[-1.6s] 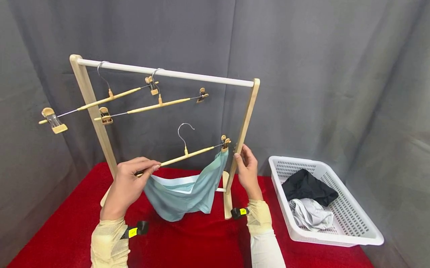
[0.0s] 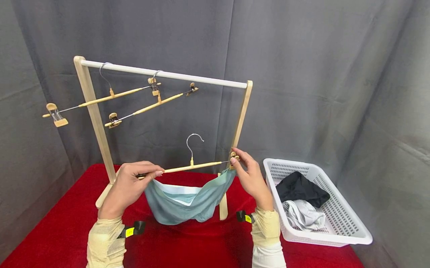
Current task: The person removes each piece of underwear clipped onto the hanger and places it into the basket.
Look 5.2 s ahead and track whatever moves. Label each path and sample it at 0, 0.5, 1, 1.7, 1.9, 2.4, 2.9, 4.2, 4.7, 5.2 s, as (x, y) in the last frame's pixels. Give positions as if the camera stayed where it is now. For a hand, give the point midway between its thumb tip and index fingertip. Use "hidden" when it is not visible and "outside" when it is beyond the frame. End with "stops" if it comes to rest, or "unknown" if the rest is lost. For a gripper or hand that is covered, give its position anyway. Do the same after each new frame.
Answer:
teal underwear: (186, 207) (185, 207) (184, 209) (185, 210) (185, 210) (188, 211) (187, 210) (186, 211) (185, 211) (177, 212)
wooden clip hanger: (192, 167) (192, 167) (192, 168) (194, 168) (195, 168) (200, 173) (201, 178) (203, 170) stops
left hand: (166, 173) (166, 172) (165, 172) (167, 172) (168, 172) (173, 174) (174, 176) (161, 165) stops
right hand: (232, 153) (233, 156) (235, 156) (237, 155) (236, 157) (231, 171) (226, 179) (227, 171) stops

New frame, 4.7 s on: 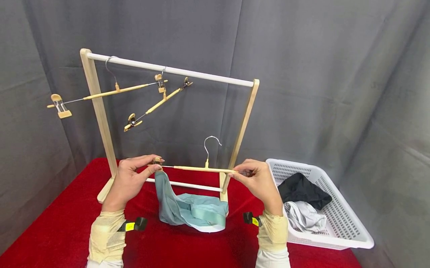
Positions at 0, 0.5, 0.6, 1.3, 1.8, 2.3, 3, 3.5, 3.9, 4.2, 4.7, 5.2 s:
teal underwear: (190, 211) (182, 212) (182, 212) (182, 212) (182, 212) (182, 212) (182, 212) (182, 212) (171, 213) (170, 212) (170, 216) (178, 207)
wooden clip hanger: (206, 169) (205, 169) (205, 169) (203, 170) (197, 176) (195, 176) (189, 167) (187, 161) stops
left hand: (165, 162) (164, 161) (164, 161) (167, 161) (179, 177) (176, 178) (170, 173) stops
right hand: (231, 172) (229, 172) (229, 172) (227, 173) (223, 175) (221, 174) (217, 173) (190, 204) (182, 212) (183, 212) (186, 219) (192, 193)

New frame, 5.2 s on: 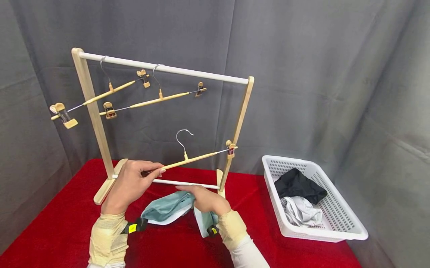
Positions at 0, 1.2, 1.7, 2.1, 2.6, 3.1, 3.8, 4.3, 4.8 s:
teal underwear: (176, 205) (194, 195) (207, 189) (234, 178) (282, 161) (298, 173) (298, 183) (306, 168) (306, 168)
wooden clip hanger: (186, 161) (180, 157) (177, 154) (179, 154) (184, 150) stops
left hand: (167, 169) (162, 166) (159, 164) (161, 164) (168, 161) (171, 160) stops
right hand: (190, 192) (203, 185) (215, 175) (240, 163) (282, 151) (292, 162) (284, 176) (279, 168) (260, 157)

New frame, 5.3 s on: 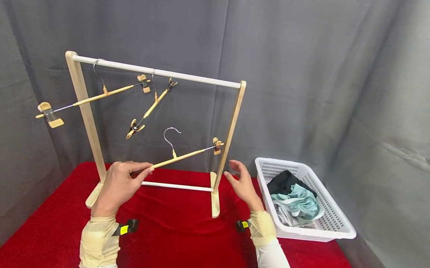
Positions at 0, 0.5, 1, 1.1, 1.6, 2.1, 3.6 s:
wooden clip hanger: (175, 159) (177, 161) (174, 160) (177, 159) (191, 151) (179, 136) hidden
left hand: (157, 167) (158, 168) (156, 168) (159, 168) (168, 163) (155, 151) unknown

